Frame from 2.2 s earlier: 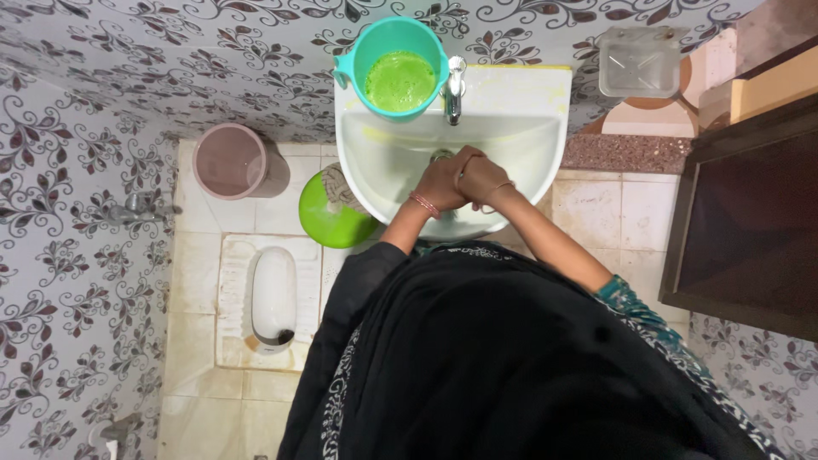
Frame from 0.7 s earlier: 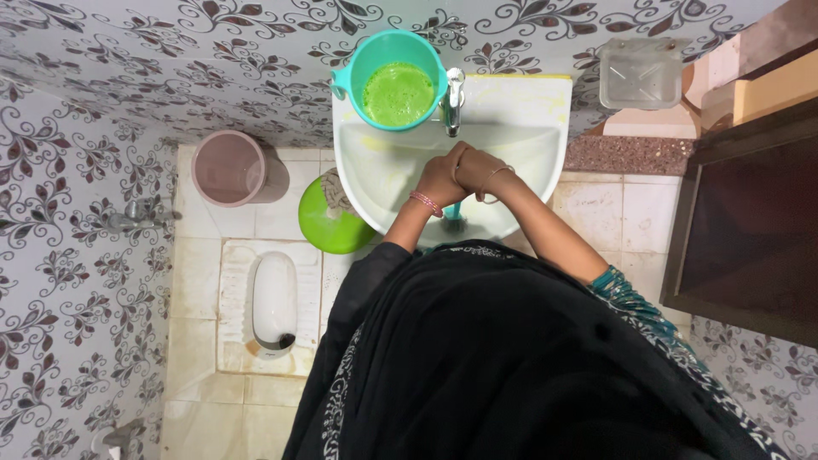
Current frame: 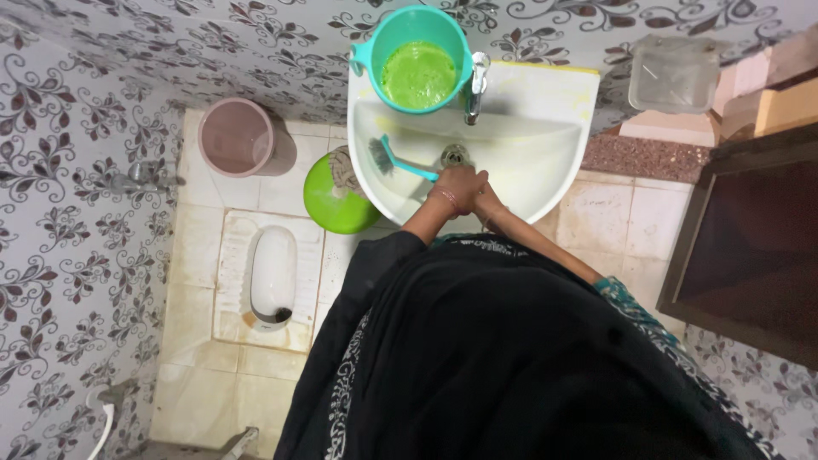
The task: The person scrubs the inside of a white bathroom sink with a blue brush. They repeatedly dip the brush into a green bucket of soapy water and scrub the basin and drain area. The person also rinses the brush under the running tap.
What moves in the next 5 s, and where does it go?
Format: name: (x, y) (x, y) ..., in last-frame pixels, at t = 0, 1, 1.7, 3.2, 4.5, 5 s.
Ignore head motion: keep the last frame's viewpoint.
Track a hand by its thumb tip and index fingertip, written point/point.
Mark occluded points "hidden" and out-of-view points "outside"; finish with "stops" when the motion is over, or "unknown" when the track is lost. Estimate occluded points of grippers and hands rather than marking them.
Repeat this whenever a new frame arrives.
turquoise scrub brush: (424, 172) (407, 153) (439, 155) (471, 191) (463, 173) (462, 177)
left hand: (471, 197)/(478, 181) (450, 171)/(455, 162) (452, 172)/(447, 151) (468, 179)/(464, 142) (468, 201)/(474, 171) (475, 202)/(476, 175)
right hand: (453, 189)/(455, 179) (431, 177)/(427, 162) (444, 176)/(440, 163) (460, 185)/(465, 181) (466, 185)/(465, 179) (467, 187)/(467, 185)

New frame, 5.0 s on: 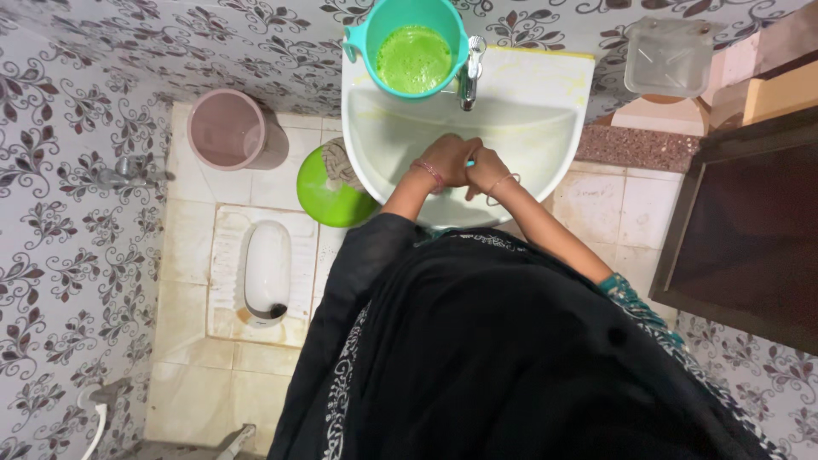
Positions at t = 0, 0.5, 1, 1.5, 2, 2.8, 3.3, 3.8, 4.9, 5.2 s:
turquoise scrub brush: (463, 157) (463, 152) (452, 155) (452, 158) (459, 158) (463, 153) (464, 177) (532, 124) (493, 98) (480, 101)
left hand: (476, 182)/(478, 155) (474, 174)/(478, 153) (467, 179)/(473, 162) (464, 181)/(469, 161) (476, 180)/(477, 155) (481, 184)/(492, 153) (477, 203)/(481, 180) (425, 134)/(417, 106) (384, 88)/(366, 78) (373, 75)/(356, 64)
right hand: (468, 168)/(467, 166) (463, 169)/(464, 166) (457, 177)/(461, 173) (459, 179)/(462, 174) (465, 174)/(468, 173) (474, 173)/(474, 174) (496, 187)/(479, 175) (530, 158)/(537, 141) (504, 113)/(500, 105) (485, 117)/(486, 122)

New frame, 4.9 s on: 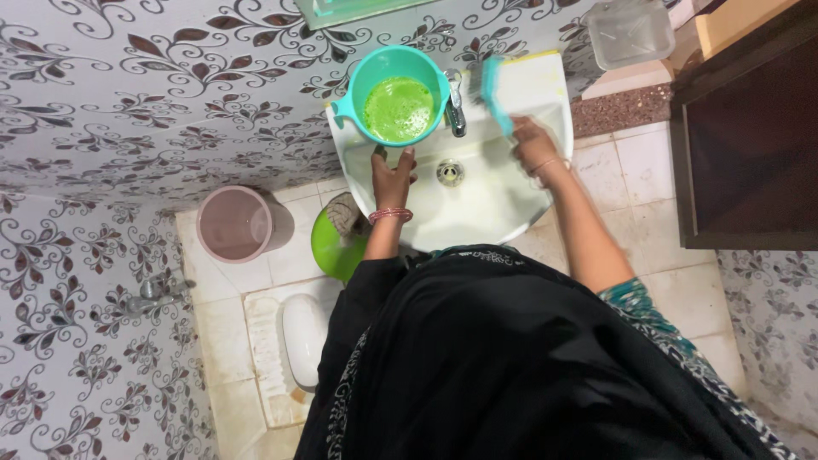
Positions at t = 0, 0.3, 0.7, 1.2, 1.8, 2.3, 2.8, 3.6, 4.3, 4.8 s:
turquoise scrub brush: (505, 123) (490, 128) (519, 126) (469, 182) (418, 135) (395, 158) (486, 153) (448, 146) (508, 147) (493, 143)
teal plastic mug of green soapy water: (396, 97) (396, 97) (396, 100) (345, 134) (320, 148) (321, 140) (365, 118) (383, 102) stops
left hand: (410, 149)/(385, 143) (400, 142)/(376, 136) (383, 133)/(362, 118) (342, 177)/(315, 154) (319, 194)/(291, 171) (323, 187)/(299, 165) (356, 158)/(333, 134) (369, 127)/(347, 118) (377, 125)/(352, 123) (378, 124)/(344, 127)
right hand: (521, 133)/(512, 127) (501, 141)/(502, 144) (524, 137)/(522, 137) (488, 202)/(479, 184) (433, 163)/(424, 134) (426, 179)/(399, 156) (504, 163)/(495, 152) (462, 154)/(456, 147) (530, 157)/(525, 144) (514, 170)/(513, 158)

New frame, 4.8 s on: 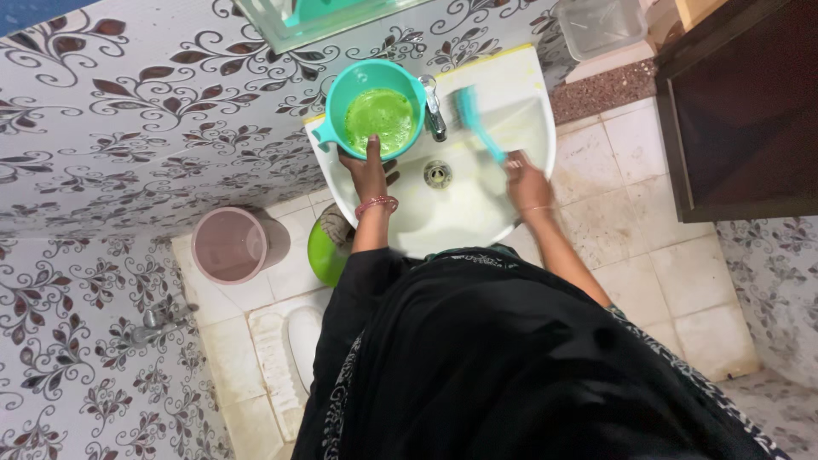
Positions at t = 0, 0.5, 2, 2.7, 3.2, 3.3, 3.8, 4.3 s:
turquoise scrub brush: (489, 143) (529, 113) (488, 121) (462, 153) (505, 155) (461, 168) (502, 152) (483, 186)
left hand: (376, 137)/(342, 142) (388, 147)/(346, 152) (388, 154)/(363, 160) (398, 162)/(377, 167) (407, 184)/(376, 176) (397, 186)/(365, 181) (373, 197)/(332, 190) (413, 204)/(374, 178)
right hand: (513, 168)/(511, 156) (535, 131)/(537, 118) (502, 135)/(501, 123) (483, 170)/(482, 154) (514, 169)/(517, 167) (474, 183)/(475, 179) (508, 169)/(509, 162) (499, 195)/(497, 195)

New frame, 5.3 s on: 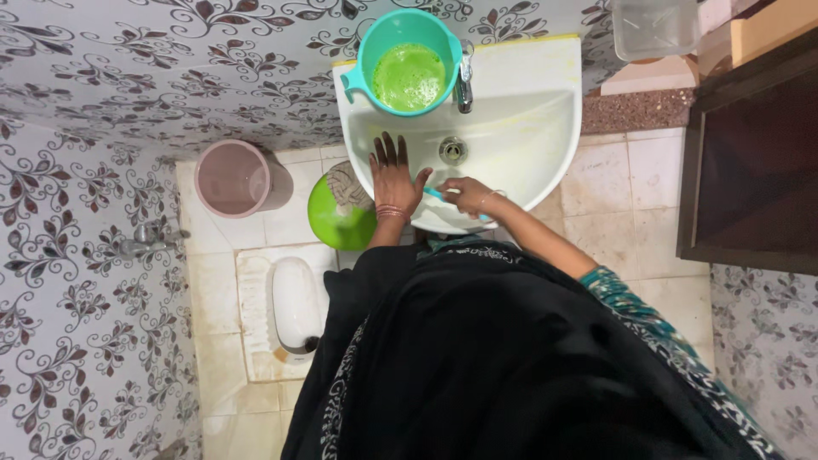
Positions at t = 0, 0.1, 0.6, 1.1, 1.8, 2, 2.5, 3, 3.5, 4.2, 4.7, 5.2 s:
turquoise scrub brush: (442, 195) (482, 176) (420, 157) (516, 137) (477, 174) (451, 192) (452, 195) (497, 167) (545, 117) (530, 122) (448, 167) (445, 192)
right hand: (455, 199)/(451, 197) (495, 185)/(491, 182) (432, 166)/(429, 156) (534, 145)/(530, 144) (492, 180)/(484, 175) (464, 196)/(458, 194) (465, 198)/(458, 197) (503, 166)/(515, 173) (560, 120)/(554, 118) (545, 127)/(540, 126) (464, 174)/(458, 168) (456, 194)/(450, 187)

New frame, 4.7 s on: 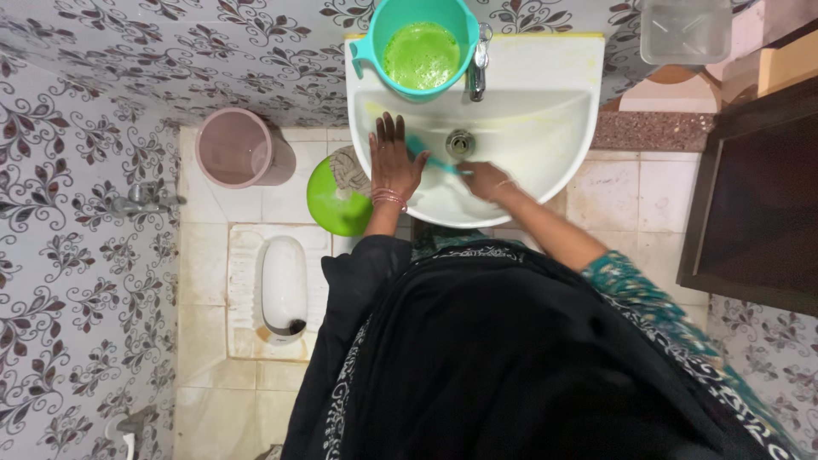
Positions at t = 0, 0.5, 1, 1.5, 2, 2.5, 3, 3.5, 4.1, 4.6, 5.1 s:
turquoise scrub brush: (446, 166) (440, 191) (471, 183) (527, 145) (523, 157) (402, 141) (564, 120) (503, 161) (474, 181) (440, 190) (464, 179)
right hand: (462, 176)/(457, 169) (450, 195)/(446, 187) (475, 186)/(472, 183) (535, 157)/(534, 150) (536, 173)/(540, 172) (427, 159)/(419, 145) (584, 126)/(583, 125) (513, 175)/(515, 169) (485, 184)/(477, 180) (452, 195)/(448, 191) (470, 182)/(467, 176)

